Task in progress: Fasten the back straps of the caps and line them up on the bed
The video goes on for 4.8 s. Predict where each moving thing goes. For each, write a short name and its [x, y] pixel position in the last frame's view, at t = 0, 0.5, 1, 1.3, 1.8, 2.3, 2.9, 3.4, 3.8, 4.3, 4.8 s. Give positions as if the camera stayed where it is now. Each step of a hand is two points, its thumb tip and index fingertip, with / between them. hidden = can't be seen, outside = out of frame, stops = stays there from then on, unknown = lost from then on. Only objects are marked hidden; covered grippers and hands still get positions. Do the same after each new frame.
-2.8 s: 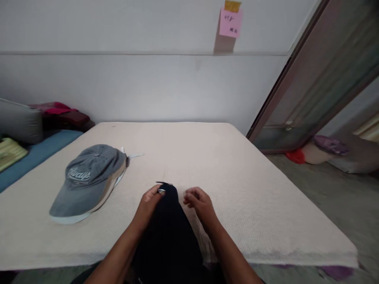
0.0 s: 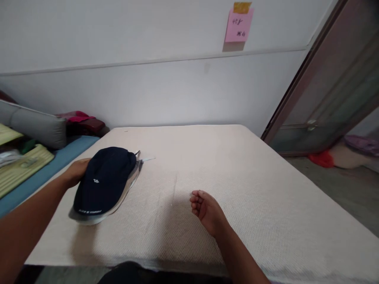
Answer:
right hand: [199, 191]/[195, 193] [196, 194]/[194, 195] [197, 198]/[197, 199] [198, 200]/[199, 200] [194, 204]/[196, 203] [189, 208]/[190, 205] [192, 213]/[190, 208] [194, 218]/[192, 216] [240, 177]/[220, 202] [268, 178]/[226, 222] [226, 208]/[211, 237]

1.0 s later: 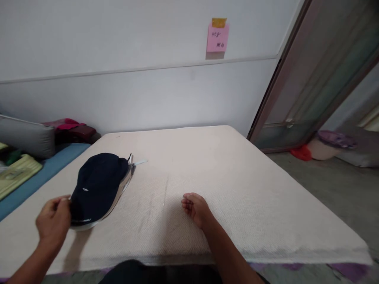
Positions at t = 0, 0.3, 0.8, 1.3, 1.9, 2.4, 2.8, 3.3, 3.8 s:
right hand: [185, 195]/[186, 196] [187, 197]/[188, 197] [183, 201]/[185, 200] [179, 205]/[180, 202] [182, 209]/[180, 205] [183, 213]/[182, 212] [217, 172]/[202, 195] [224, 168]/[197, 206] [196, 195]/[187, 220]

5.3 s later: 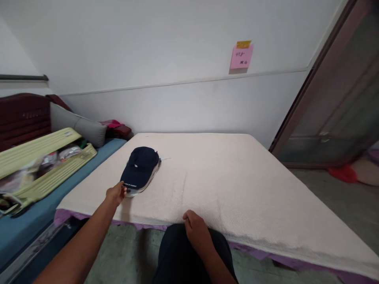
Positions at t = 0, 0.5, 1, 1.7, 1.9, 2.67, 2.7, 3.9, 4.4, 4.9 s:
navy baseball cap: hidden [143, 161] [187, 180] [204, 217] [208, 222] [194, 206] [194, 206] [193, 202] [195, 204] [197, 204]
right hand: [189, 219]/[185, 221] [192, 221]/[187, 222] [208, 203]/[204, 207] [228, 216]/[223, 205] [230, 218]/[225, 204] [212, 195]/[208, 186] [212, 195]/[207, 187] [200, 181]/[197, 178] [213, 170]/[212, 170] [214, 169]/[212, 171]

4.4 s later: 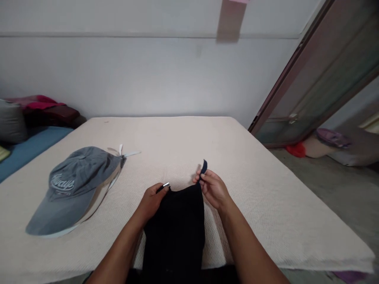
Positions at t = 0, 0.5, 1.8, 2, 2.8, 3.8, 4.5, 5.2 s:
navy baseball cap: [175, 231] [179, 230] [187, 242] [188, 242] [187, 246] [187, 251] [186, 252] [185, 252]
left hand: [171, 187]/[171, 193] [169, 187]/[172, 185] [179, 191]/[184, 195] [178, 191]/[183, 196] [183, 199]/[186, 204] [185, 204]/[188, 209] [187, 208]/[190, 204] [183, 203]/[183, 205]
right hand: [200, 174]/[199, 173] [202, 172]/[199, 176] [189, 193]/[191, 200] [191, 193]/[194, 200] [189, 197]/[190, 203] [188, 200]/[189, 204] [188, 201]/[185, 197] [189, 199]/[185, 199]

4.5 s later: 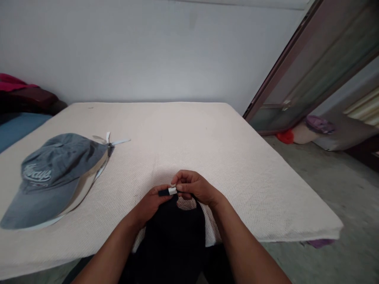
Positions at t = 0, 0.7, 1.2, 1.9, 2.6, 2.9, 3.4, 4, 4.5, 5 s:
left hand: [177, 194]/[180, 190] [172, 190]/[173, 191] [172, 191]/[172, 195] [171, 191]/[172, 198] [172, 194]/[174, 198] [173, 196]/[176, 193] [168, 194]/[176, 194] [169, 199]/[178, 194] [168, 198]/[175, 191] [171, 192]/[177, 193]

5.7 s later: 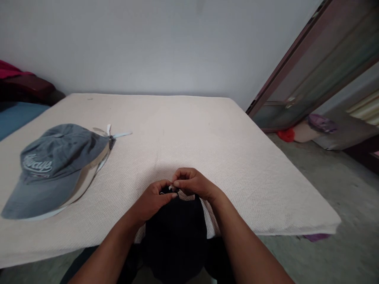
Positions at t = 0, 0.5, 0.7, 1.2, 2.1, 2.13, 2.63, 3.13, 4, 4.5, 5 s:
navy baseball cap: [175, 234] [175, 234] [175, 234] [175, 234] [168, 209] [171, 206] [179, 201] [160, 180] [233, 123] [246, 129] [248, 131]
left hand: [177, 193]/[181, 186] [175, 195]/[181, 186] [175, 192]/[181, 185] [170, 199]/[179, 186] [144, 163]/[155, 168] [144, 163]/[158, 169] [155, 186]/[161, 180] [128, 169]/[129, 157] [156, 169]/[160, 166] [161, 172]/[162, 169] [127, 173]/[124, 171]
right hand: [175, 184]/[175, 183] [174, 185]/[174, 184] [174, 185]/[174, 184] [175, 184]/[174, 184] [189, 164]/[188, 167] [191, 161]/[190, 163] [202, 156]/[198, 160] [196, 187]/[189, 180] [260, 140]/[257, 133] [267, 140]/[270, 142] [262, 164]/[262, 162]

